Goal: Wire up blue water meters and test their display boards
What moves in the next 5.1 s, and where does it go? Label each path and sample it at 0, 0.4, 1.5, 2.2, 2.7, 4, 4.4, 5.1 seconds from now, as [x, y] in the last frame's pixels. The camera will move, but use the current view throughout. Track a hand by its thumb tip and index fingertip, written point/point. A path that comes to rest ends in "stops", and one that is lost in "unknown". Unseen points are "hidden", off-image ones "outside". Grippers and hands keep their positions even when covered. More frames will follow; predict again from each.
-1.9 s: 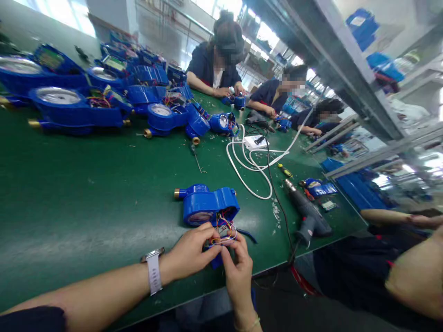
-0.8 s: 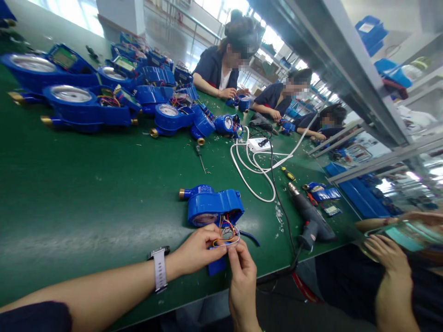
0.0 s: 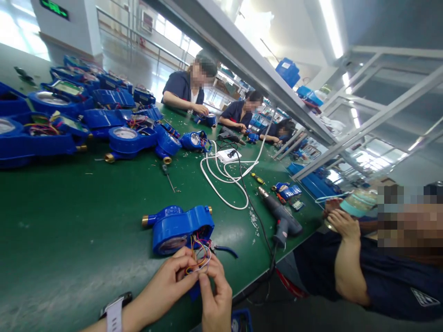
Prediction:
left hand: [203, 271]/[196, 282] [199, 272]/[195, 282] [201, 270]/[197, 279] [191, 268]/[192, 261] [192, 269]/[191, 266] [197, 269]/[196, 275] stops
right hand: [203, 273]/[194, 272] [202, 273]/[193, 273] [204, 272]/[199, 271] [208, 272]/[203, 271] [207, 269]/[202, 265] [203, 267]/[197, 269] [201, 269]/[197, 274] [203, 275]/[198, 273]

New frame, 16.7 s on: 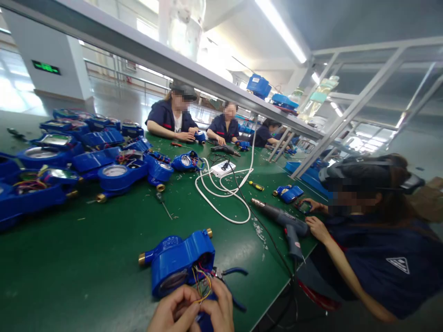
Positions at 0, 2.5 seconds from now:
right hand: [198, 310]/[196, 306] [213, 298]/[209, 304]

